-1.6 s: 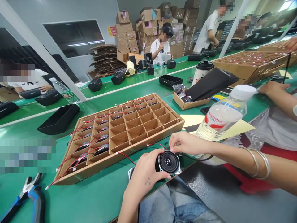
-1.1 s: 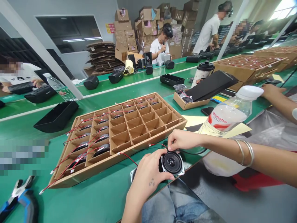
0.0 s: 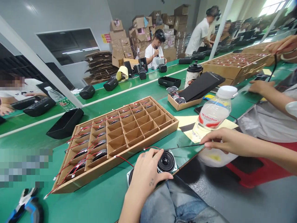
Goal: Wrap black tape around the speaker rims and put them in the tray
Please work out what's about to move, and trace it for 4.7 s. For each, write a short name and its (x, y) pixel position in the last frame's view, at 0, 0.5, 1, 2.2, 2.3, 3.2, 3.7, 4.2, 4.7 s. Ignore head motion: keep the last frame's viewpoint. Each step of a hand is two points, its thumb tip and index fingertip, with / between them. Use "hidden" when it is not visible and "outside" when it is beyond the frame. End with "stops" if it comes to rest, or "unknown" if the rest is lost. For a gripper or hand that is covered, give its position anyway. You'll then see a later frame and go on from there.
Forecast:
round black speaker with red wire: (166, 162) (166, 161) (167, 162) (169, 162) (169, 162) (171, 164) (171, 161) (171, 161) (171, 164)
black tape strip: (185, 147) (192, 156) (197, 177) (193, 153) (193, 154) (195, 168) (184, 149) (184, 148) (185, 153)
left hand: (171, 177)/(164, 151) (171, 174)/(166, 151) (170, 171)/(169, 150) (171, 176)/(168, 151) (171, 177)/(168, 152) (174, 176)/(173, 152) (179, 170)/(162, 143) (171, 176)/(169, 151) (173, 177)/(169, 152)
right hand: (203, 145)/(202, 148) (224, 164)/(218, 168) (233, 200)/(229, 208) (217, 156)/(223, 161) (218, 158)/(224, 163) (216, 181)/(224, 186) (202, 152)/(205, 156) (200, 149)/(205, 152) (200, 155)/(203, 159)

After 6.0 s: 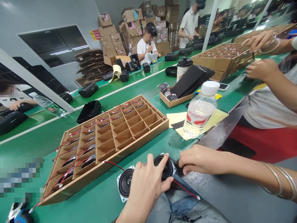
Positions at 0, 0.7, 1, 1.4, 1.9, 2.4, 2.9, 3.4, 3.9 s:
round black speaker with red wire: (164, 168) (159, 160) (159, 161) (160, 163) (162, 164) stops
black tape strip: (174, 161) (161, 144) (162, 145) (163, 147) (163, 149) (162, 149) (162, 149) (165, 151) (169, 154)
left hand: (169, 175)/(167, 153) (161, 177)/(160, 148) (162, 177)/(157, 151) (163, 179)/(155, 152) (168, 180)/(156, 154) (170, 176)/(157, 155) (168, 181)/(157, 155) (167, 178)/(159, 152) (165, 178)/(162, 153)
right hand: (181, 169)/(182, 170) (165, 138)/(165, 140) (167, 139)/(167, 141) (171, 142)/(170, 145) (170, 144)/(170, 149) (167, 143)/(167, 146) (167, 142)/(167, 146) (172, 147)/(171, 151) (173, 151)/(171, 156)

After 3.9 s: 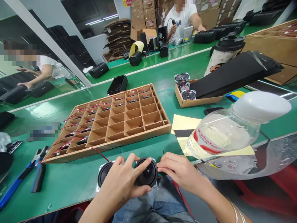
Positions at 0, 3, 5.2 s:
round black speaker with red wire: (146, 172) (118, 91) (99, 96)
left hand: (144, 185)/(150, 159) (110, 108)/(112, 84) unknown
right hand: (160, 167)/(157, 169) (177, 129)/(172, 131) unknown

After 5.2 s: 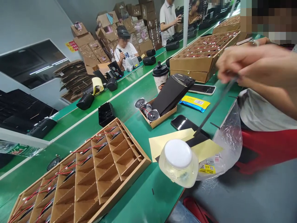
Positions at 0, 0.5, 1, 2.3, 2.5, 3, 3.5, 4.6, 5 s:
black tape strip: hidden hidden outside (176, 218) (177, 218) (178, 214) (184, 222) (162, 206) outside

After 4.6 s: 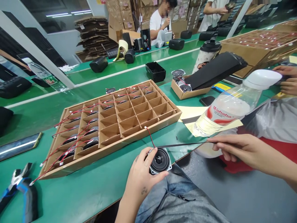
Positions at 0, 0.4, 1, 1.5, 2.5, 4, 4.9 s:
black tape strip: (182, 144) (195, 152) (195, 150) (199, 171) (193, 151) (182, 144) (178, 140)
left hand: (163, 170)/(157, 149) (161, 169)/(157, 148) (162, 169)/(160, 148) (162, 167)/(163, 149) (164, 180)/(161, 149) (158, 169)/(163, 134) (162, 176)/(155, 151)
right hand: (215, 144)/(207, 143) (238, 161)/(239, 169) (235, 150)/(232, 152) (236, 193)/(232, 196) (225, 152)/(223, 154) (203, 143)/(202, 142) (195, 131)/(193, 132)

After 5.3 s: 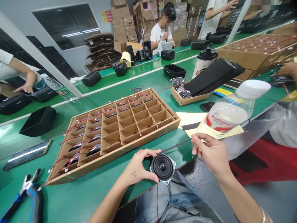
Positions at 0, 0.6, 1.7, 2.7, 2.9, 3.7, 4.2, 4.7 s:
round black speaker with red wire: (162, 167) (163, 167) (165, 170) (166, 164) (166, 165) (167, 170) stops
black tape strip: (176, 146) (178, 149) (185, 165) (174, 151) (174, 151) (173, 157) (175, 159) (176, 163)
left hand: (162, 186)/(156, 158) (161, 187)/(162, 156) (168, 185)/(166, 155) (169, 180)/(166, 147) (166, 181)/(167, 154) (170, 186)/(166, 155) (173, 183)/(171, 157) (174, 185)/(173, 159)
right hand: (191, 136)/(190, 137) (195, 143)/(193, 144) (203, 174)/(198, 176) (183, 149)/(181, 149) (183, 150)/(182, 150) (181, 157)/(179, 160) (181, 162)/(178, 165) (182, 167)/(177, 169)

